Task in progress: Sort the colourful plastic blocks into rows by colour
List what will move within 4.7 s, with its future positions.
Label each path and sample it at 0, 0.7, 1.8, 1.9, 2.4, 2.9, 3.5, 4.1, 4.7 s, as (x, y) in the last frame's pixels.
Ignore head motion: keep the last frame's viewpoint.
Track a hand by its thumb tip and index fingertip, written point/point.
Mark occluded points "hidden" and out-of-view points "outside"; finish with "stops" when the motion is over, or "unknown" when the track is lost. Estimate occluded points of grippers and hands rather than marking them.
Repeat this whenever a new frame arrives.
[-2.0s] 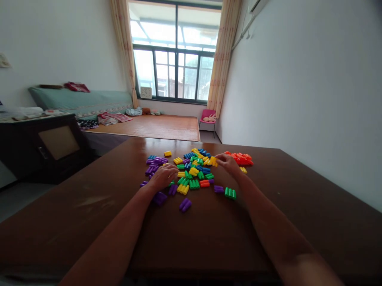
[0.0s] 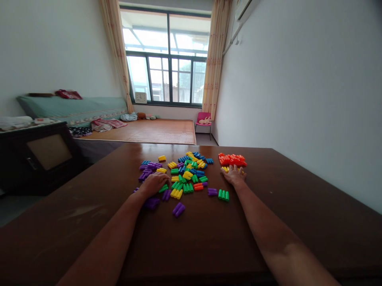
yellow plastic block: (188, 176) (188, 176) (196, 186) (204, 179) (240, 185) (233, 174) (230, 179) (228, 173) (229, 174)
right hand: (222, 168)/(230, 166) (229, 162)/(233, 159) (194, 181)/(192, 178) (204, 175)/(202, 173) (227, 171)/(227, 172) (229, 170)/(230, 169) (229, 180)/(233, 178) (224, 167)/(227, 169) (194, 160)/(196, 160)

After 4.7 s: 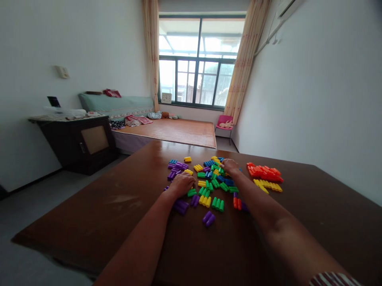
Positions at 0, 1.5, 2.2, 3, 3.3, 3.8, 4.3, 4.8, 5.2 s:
yellow plastic block: (218, 163) (263, 184) (265, 183) hidden hidden hidden hidden hidden hidden
yellow plastic block: (231, 171) (231, 171) (227, 170) (268, 172) (275, 187) (270, 189) hidden hidden hidden
yellow plastic block: hidden (227, 171) (229, 176) (258, 188) (252, 196) (252, 196) (249, 181) (251, 190) (278, 180)
right hand: (221, 165)/(223, 165) (261, 183)/(266, 184) (223, 171)/(224, 168) (269, 177)/(266, 171) (277, 193)/(276, 186) (263, 187)/(261, 184) (254, 185)/(252, 181) (253, 195)/(248, 187) (280, 183)/(277, 174)

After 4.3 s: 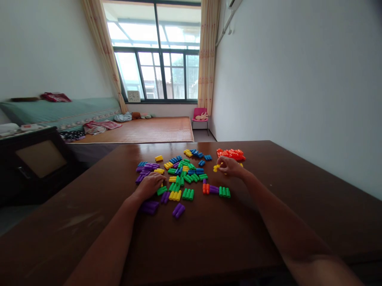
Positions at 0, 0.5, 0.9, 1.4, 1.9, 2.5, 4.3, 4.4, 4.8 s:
yellow plastic block: (217, 168) (219, 175) (239, 161) (236, 166) (237, 167) hidden hidden hidden hidden
yellow plastic block: (175, 195) (175, 195) (175, 195) (175, 195) (175, 195) (186, 185) (231, 169) (231, 169) hidden
left hand: (164, 180)/(166, 183) (163, 180)/(166, 183) (164, 180)/(166, 182) (164, 180)/(167, 183) (164, 181)/(167, 184) (164, 180)/(167, 182) (156, 180)/(164, 173) (155, 181)/(164, 174) (153, 179)/(161, 178)
right hand: (220, 170)/(218, 167) (221, 178)/(217, 173) (241, 163)/(238, 155) (237, 170)/(231, 162) (203, 174)/(201, 174) (188, 191)/(186, 182) (227, 156)/(226, 157) (223, 154)/(222, 154) (173, 183)/(169, 180)

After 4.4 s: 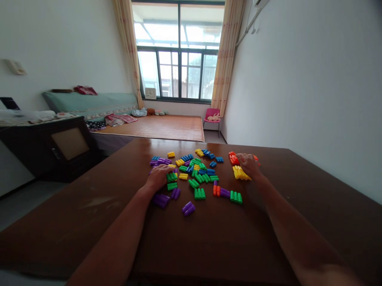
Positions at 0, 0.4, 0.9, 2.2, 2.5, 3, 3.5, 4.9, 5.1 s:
yellow plastic block: (183, 176) (183, 176) (227, 157) hidden hidden hidden hidden hidden hidden
yellow plastic block: (197, 168) (197, 168) (197, 168) (197, 168) (197, 168) (196, 167) (195, 168) (258, 171) hidden
right hand: (237, 157)/(235, 157) (184, 180)/(180, 176) (225, 161)/(224, 156) unknown

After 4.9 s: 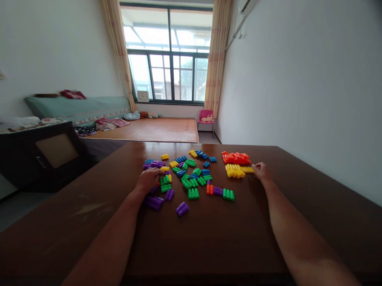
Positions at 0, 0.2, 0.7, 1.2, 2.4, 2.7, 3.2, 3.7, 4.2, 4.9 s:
yellow plastic block: (193, 153) (193, 153) (192, 155) hidden (250, 164) (249, 168) hidden hidden hidden hidden
yellow plastic block: hidden hidden hidden hidden (190, 172) (190, 172) (190, 172) (189, 173) (251, 159) (250, 170)
right hand: (253, 165)/(255, 168) (231, 159)/(230, 157) (194, 160)/(190, 150) unknown

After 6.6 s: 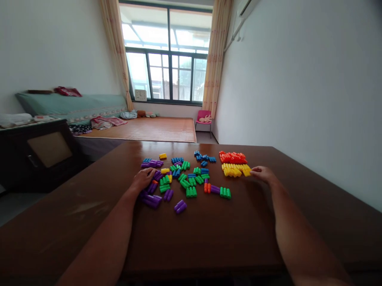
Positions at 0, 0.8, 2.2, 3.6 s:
yellow plastic block: (247, 171) (242, 178) hidden hidden
yellow plastic block: (165, 171) (165, 171) (248, 169) (242, 172)
right hand: (250, 171)/(252, 170) (196, 176)/(194, 175) (247, 171)/(249, 169) (177, 170)/(171, 166)

